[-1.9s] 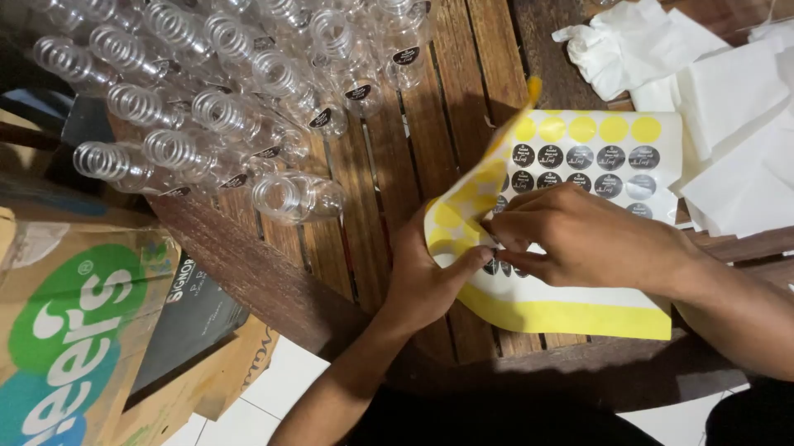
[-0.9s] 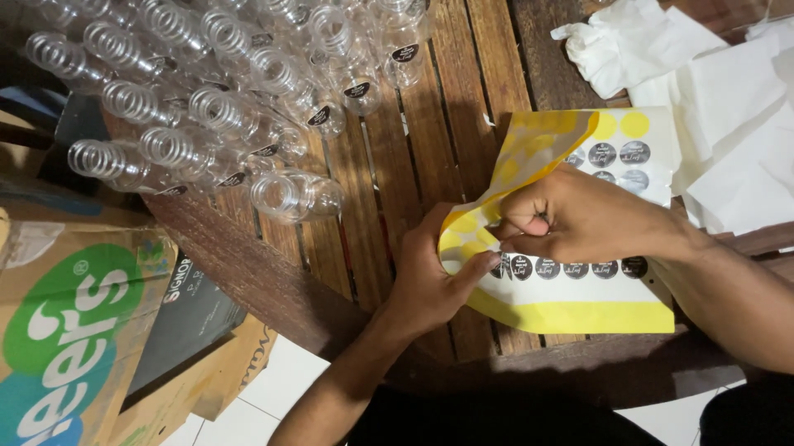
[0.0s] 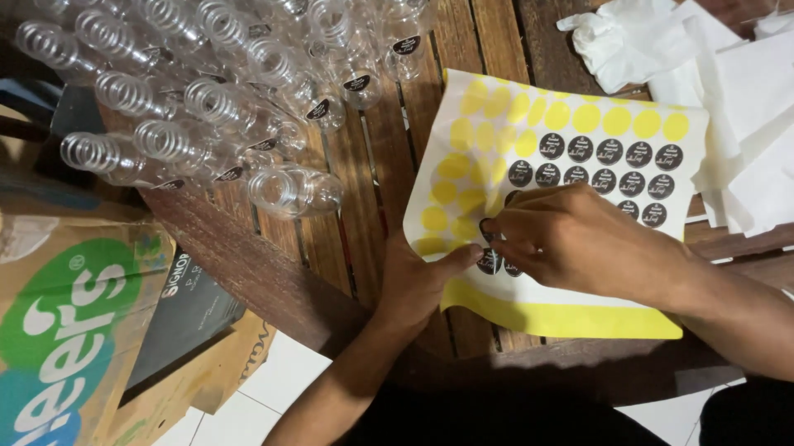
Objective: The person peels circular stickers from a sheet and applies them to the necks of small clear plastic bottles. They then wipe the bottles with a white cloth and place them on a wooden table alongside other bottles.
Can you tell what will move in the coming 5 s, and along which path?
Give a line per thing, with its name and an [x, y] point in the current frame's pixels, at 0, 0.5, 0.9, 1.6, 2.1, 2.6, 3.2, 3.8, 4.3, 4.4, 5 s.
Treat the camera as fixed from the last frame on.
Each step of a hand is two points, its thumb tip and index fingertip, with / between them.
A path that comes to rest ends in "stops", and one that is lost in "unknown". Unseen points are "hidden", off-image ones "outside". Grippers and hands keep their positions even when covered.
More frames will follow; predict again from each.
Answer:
yellow and white sticker sheet: [558, 211] [562, 225] [559, 225] [557, 226] [559, 227] [554, 214] [547, 221] stops
round black sticker: [489, 228] [494, 233] [490, 229] [488, 231] [491, 231] [498, 209] [485, 217] [468, 227] [456, 222] [455, 223] [464, 208]
left hand: [481, 248]/[465, 212] [493, 252]/[477, 224] [491, 243]/[472, 206] [485, 251]/[468, 217] [488, 252]/[470, 211] [470, 249]/[438, 210] [471, 250]/[481, 255] [467, 236]/[457, 238] [446, 229]/[435, 231] [445, 230]/[436, 230] [417, 246]/[413, 247]
right hand: [495, 246]/[493, 246] [504, 249]/[546, 257] [498, 243]/[544, 239] [503, 247]/[547, 242] [500, 248]/[537, 238] [506, 227]/[511, 226] [505, 208]/[518, 231] [493, 227]/[518, 227] [476, 228]/[516, 222] [473, 229]/[515, 225] [483, 211]/[532, 220]

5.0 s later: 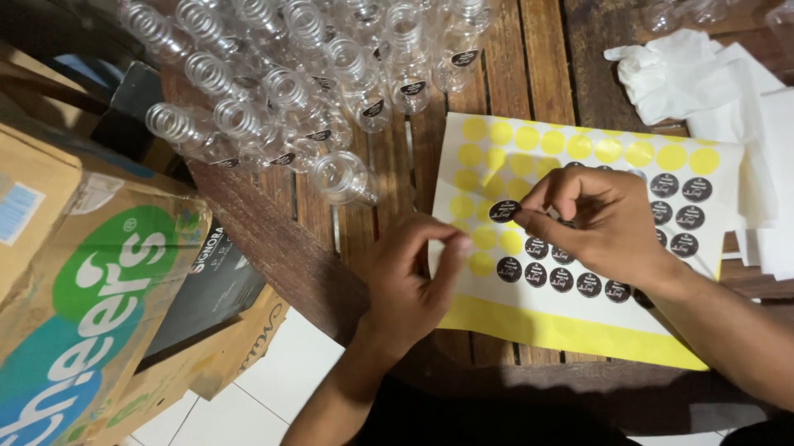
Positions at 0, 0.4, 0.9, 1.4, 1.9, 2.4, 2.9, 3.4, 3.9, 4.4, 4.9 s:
round black sticker: [504, 212] [503, 208] [464, 216] [532, 121] [535, 108] [571, 115] [552, 130] [474, 168] stops
small clear plastic bottle: [345, 180] [345, 180] [355, 188] [468, 278] [475, 311] [469, 163] [462, 139] [462, 147] stops
left hand: [462, 239]/[456, 241] [372, 213]/[298, 178] [402, 217]/[341, 184] [478, 300]/[478, 266] [478, 335]/[483, 293] [468, 210]/[481, 130] [452, 155]/[441, 146] [454, 156]/[440, 87] [448, 158]/[458, 97] [473, 163]/[467, 141] [475, 164]/[467, 131]
right hand: [521, 217]/[570, 229] [524, 215]/[564, 228] [481, 215]/[492, 220] [540, 126]/[564, 120] [546, 112]/[563, 106] [586, 131]/[624, 148] [564, 140]/[592, 147] [495, 173]/[546, 194] stops

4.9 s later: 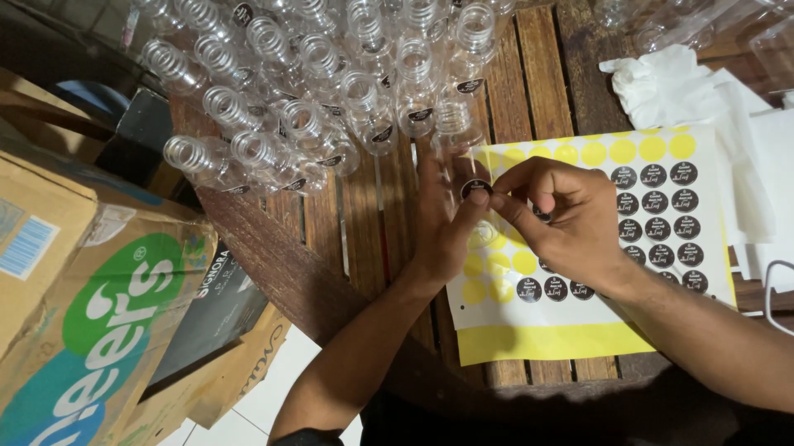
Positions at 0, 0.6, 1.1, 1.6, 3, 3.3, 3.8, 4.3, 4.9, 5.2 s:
round black sticker: [476, 192] [467, 226] [471, 197] [469, 196] [470, 198] [471, 198] [471, 197] [473, 199] [476, 194] [489, 224]
small clear plastic bottle: [466, 173] [454, 178] [460, 181] [460, 180] [460, 180] [460, 180] [460, 179] [466, 179] [470, 178] [486, 193]
left hand: [482, 192]/[471, 159] [440, 170]/[467, 159] [439, 183]/[456, 143] [442, 181]/[462, 139] [460, 186]/[464, 152] [459, 185]/[465, 154] [465, 182]/[469, 156] [468, 188]/[478, 159] [461, 187]/[459, 148] [476, 236]/[464, 144]
right hand: [495, 198]/[547, 219] [488, 232]/[540, 267] [486, 200]/[539, 223] [485, 199]/[537, 222] [487, 203]/[534, 223] [488, 204]/[536, 221] [489, 203]/[534, 216] [483, 201]/[520, 207] [491, 191]/[516, 186] [475, 253]/[497, 182]

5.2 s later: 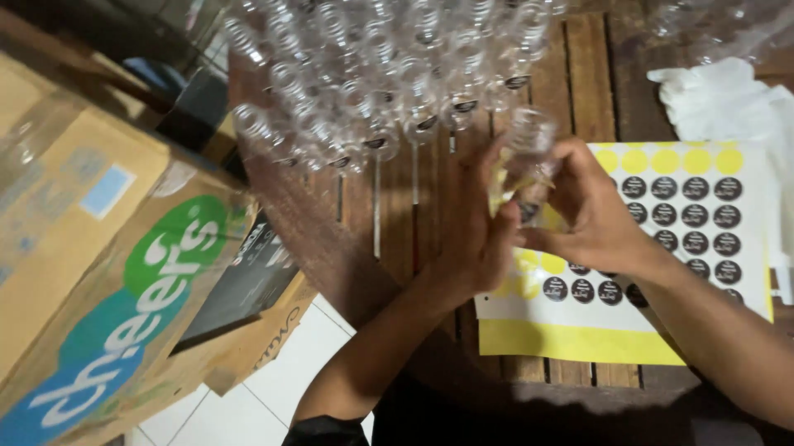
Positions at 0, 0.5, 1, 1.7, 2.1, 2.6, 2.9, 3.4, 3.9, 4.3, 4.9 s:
round black sticker: [526, 211] [504, 219] [463, 224] [480, 208] [483, 207] [484, 207] [493, 205] [494, 211] [492, 215] [566, 179] [547, 166]
small clear plastic bottle: [526, 180] [501, 192] [454, 200] [472, 187] [475, 186] [476, 186] [484, 184] [487, 191] [481, 193] [559, 164] [550, 154]
small clear plastic bottle: [269, 138] [269, 138] [248, 199] [408, 197] [412, 197] [414, 197] [245, 174] [269, 148] stops
crumpled white cloth: [710, 102] [710, 102] [710, 102] [710, 102] [710, 102] [710, 102] [710, 102] [710, 102] [710, 102] [693, 97] [614, 133]
left hand: [517, 214]/[512, 129] [301, 179]/[229, 158] [295, 234]/[252, 210] [426, 253]/[392, 202] [427, 252]/[395, 204] [431, 253]/[397, 205] [303, 208]/[248, 188] [292, 176]/[250, 151] [471, 238]/[429, 164] [550, 182]/[561, 155] [532, 163]/[560, 149]
right hand: [506, 242]/[536, 174] [509, 252]/[509, 183] [471, 258]/[474, 193] [487, 239]/[478, 170] [489, 239]/[480, 166] [487, 241]/[481, 170] [505, 235]/[499, 172] [502, 237]/[499, 178] [492, 249]/[488, 175] [656, 106]/[667, 67] [617, 151]/[621, 116]

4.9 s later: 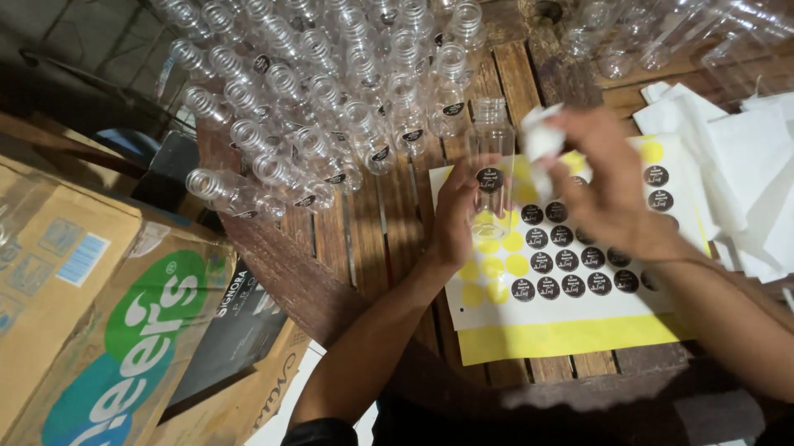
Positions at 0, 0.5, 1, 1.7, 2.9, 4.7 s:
round black sticker: [490, 180] hidden hidden [472, 187] hidden hidden
small clear plastic bottle: [490, 168] [490, 179] [477, 176] [486, 187] [482, 188] [487, 192]
crumpled white cloth: [543, 142] [511, 156] [480, 185] [495, 142] [491, 157] [503, 140]
left hand: [475, 179]/[500, 163] [462, 175]/[490, 178] [469, 171]/[498, 202] [456, 173]/[496, 175] [445, 185]/[474, 191] [463, 190]/[497, 195]
right hand: [541, 158]/[539, 128] [485, 210]/[472, 205] [462, 245]/[452, 244] [510, 167]/[474, 137] [513, 206]/[470, 215] [516, 161]/[484, 172]

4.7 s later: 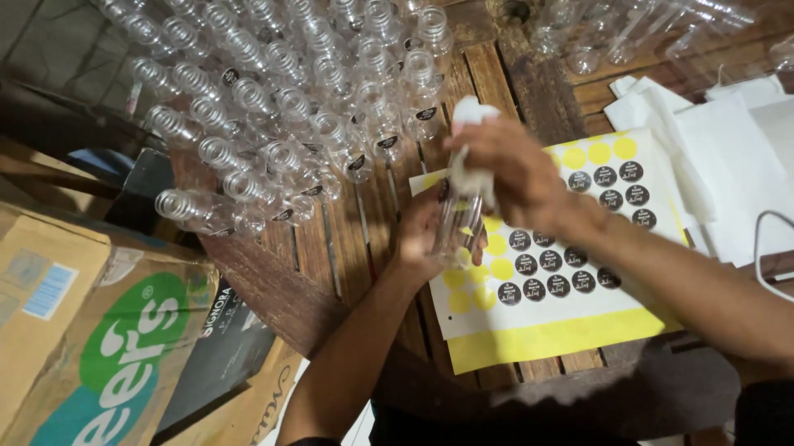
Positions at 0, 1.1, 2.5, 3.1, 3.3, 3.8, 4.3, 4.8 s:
small clear plastic bottle: [464, 198] [454, 182] [455, 206] [457, 204] [458, 217] [448, 219] [457, 208] [449, 202]
crumpled white cloth: [471, 149] [445, 237] [452, 163] [455, 238] [467, 181] [459, 180] [448, 220] [441, 243]
left hand: [439, 197]/[474, 200] [430, 184]/[461, 221] [433, 187]/[463, 181] [431, 181]/[464, 212] [435, 174]/[473, 205] [433, 197]/[458, 189] [425, 228]/[456, 228] [423, 192]/[465, 199]
right hand: [487, 168]/[457, 181] [447, 269]/[427, 282] [464, 203]/[433, 199] [462, 291]/[433, 292] [484, 254]/[446, 235] [460, 239]/[432, 229] [449, 258]/[433, 253] [455, 287]/[427, 288]

